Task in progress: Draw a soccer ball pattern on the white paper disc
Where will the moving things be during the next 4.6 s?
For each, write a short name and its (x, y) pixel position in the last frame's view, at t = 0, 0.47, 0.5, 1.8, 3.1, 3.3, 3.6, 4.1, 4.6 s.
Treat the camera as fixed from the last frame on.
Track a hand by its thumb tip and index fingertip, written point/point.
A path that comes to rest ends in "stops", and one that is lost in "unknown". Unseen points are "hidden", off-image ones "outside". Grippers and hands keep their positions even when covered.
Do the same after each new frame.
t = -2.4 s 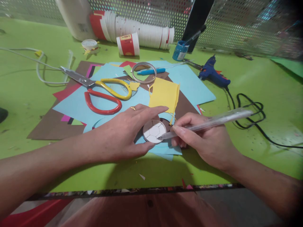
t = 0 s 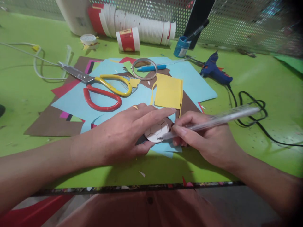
silver pen: (209, 124) (210, 124) (210, 124) (210, 125) (212, 124) (211, 118) (215, 113) (208, 112) (212, 111)
left hand: (151, 137)/(174, 114) (151, 138)/(173, 114) (151, 138)/(173, 114) (151, 138)/(175, 115) (153, 139)/(179, 117) (153, 138)/(174, 111) (152, 137)/(172, 107) (161, 143)/(164, 103) (152, 134)/(170, 100)
right hand: (173, 129)/(176, 136) (173, 130)/(177, 137) (173, 130)/(177, 137) (175, 130)/(178, 139) (172, 134)/(176, 141) (178, 121)/(182, 131) (186, 111)/(187, 120) (184, 110)/(186, 119) (187, 108)/(189, 119)

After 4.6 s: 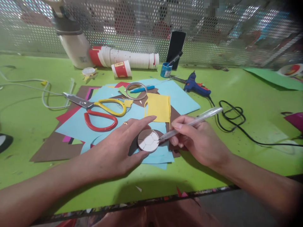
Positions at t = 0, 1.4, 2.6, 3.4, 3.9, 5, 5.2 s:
silver pen: (190, 124) (189, 133) stops
right hand: (171, 123)/(175, 132) (164, 136)/(167, 143) stops

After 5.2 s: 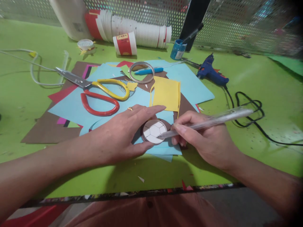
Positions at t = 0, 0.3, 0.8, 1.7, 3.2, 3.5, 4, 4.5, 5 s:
silver pen: (205, 124) (205, 125) (205, 124) (206, 126) (209, 126) (211, 126) stops
left hand: (150, 139)/(163, 110) (151, 140)/(164, 110) (149, 140)/(164, 110) (150, 140)/(166, 111) (152, 142)/(169, 115) (154, 143)/(172, 116) stops
right hand: (173, 127)/(176, 136) (173, 128)/(176, 137) (174, 127)/(178, 136) (173, 131)/(177, 138) stops

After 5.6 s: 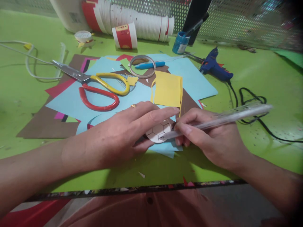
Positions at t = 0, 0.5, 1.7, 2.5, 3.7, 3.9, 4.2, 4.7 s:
silver pen: (215, 122) (215, 123) (214, 123) (215, 123) (231, 109) (232, 106) (249, 107) (230, 113)
left hand: (155, 138)/(174, 112) (155, 137)/(174, 113) (155, 138)/(175, 113) (155, 139)/(177, 114) (154, 138)/(172, 110) (152, 138)/(172, 109) (166, 153)/(166, 104) (138, 143)/(178, 104)
right hand: (176, 127)/(181, 136) (177, 128)/(181, 137) (177, 129)/(181, 138) (177, 130)/(180, 138) (193, 105)/(194, 115) (198, 101)/(195, 110) (214, 91)/(191, 95) (195, 102)/(182, 102)

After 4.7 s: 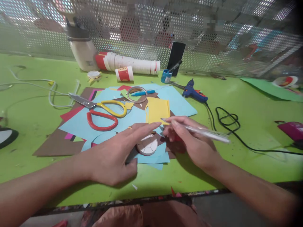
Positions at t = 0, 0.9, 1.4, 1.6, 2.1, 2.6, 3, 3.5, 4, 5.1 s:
silver pen: (196, 130) (195, 123) (185, 128) (186, 129) (183, 132) (183, 135) stops
left hand: (133, 157)/(160, 125) (149, 161)/(153, 120) (143, 152)/(152, 121) (144, 153)/(154, 123) (145, 154)/(152, 122) (144, 153)/(153, 123) (144, 153)/(154, 124) stops
right hand: (172, 123)/(165, 122) (175, 119)/(167, 129) (168, 130)/(167, 137) (165, 133)/(164, 138) (162, 137)/(162, 141) (160, 141)/(161, 144) stops

